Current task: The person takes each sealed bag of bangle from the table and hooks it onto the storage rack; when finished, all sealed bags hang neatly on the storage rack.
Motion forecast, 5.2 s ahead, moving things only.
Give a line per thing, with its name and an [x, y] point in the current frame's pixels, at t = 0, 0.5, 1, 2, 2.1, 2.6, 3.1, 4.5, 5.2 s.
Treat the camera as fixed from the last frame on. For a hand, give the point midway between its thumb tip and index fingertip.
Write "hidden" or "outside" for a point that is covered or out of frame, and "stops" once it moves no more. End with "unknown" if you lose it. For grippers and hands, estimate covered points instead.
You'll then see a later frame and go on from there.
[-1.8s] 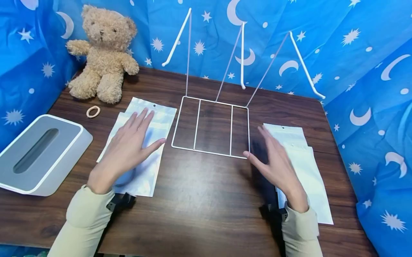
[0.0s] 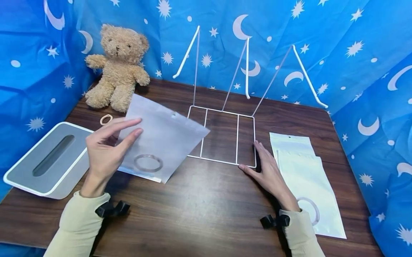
translucent sealed bag with brown bangle: [161, 139] [171, 117] [173, 112] [195, 75] [195, 73] [195, 70] [191, 66] [197, 64] [197, 64]
translucent sealed bag with brown bangle: [138, 175] [138, 175] [138, 175] [138, 175] [138, 175] [138, 175] [138, 175] [151, 144] [163, 143]
left hand: [141, 125] [144, 103] [149, 98] [177, 60] [179, 59] [179, 59] [175, 57] [143, 131] [154, 131]

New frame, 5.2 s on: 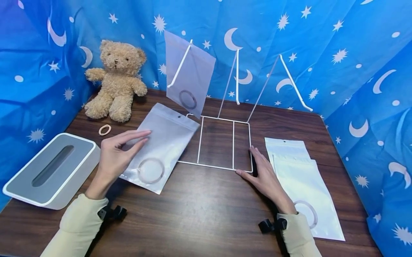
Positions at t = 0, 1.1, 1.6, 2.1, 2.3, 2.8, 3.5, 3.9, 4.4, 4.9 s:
translucent sealed bag with brown bangle: [158, 147] [229, 138] [229, 115] [231, 93] [230, 92] [227, 87] stops
left hand: [151, 137] [205, 130] [211, 107] [217, 87] [217, 86] [209, 95] [187, 151] stops

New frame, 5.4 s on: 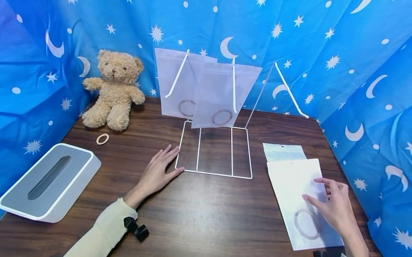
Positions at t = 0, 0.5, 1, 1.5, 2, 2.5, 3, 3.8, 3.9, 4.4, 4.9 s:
translucent sealed bag with brown bangle: [304, 203] [305, 202] [307, 159] [303, 150] [283, 137] [267, 104] [269, 96] stops
translucent sealed bag with yellow bangle: [285, 153] [285, 153] [285, 153] [285, 153] [285, 153] [285, 153] [285, 153] [285, 153] [285, 153] [293, 176] [298, 177]
right hand: [314, 187] [321, 182] [327, 160] [320, 148] [304, 130] [288, 99] [314, 104] [304, 169] [304, 169] [306, 168] [306, 166]

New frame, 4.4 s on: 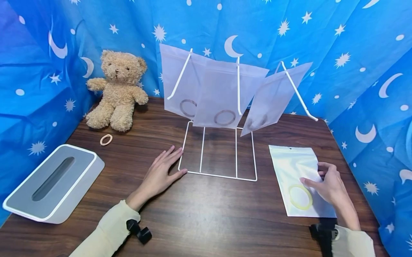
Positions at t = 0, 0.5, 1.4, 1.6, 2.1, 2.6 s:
translucent sealed bag with yellow bangle: [300, 180] [305, 181] [267, 163] [249, 158] [236, 152] [232, 143]
right hand: [314, 171] [314, 169] [281, 163] [262, 158] [251, 153] [247, 136]

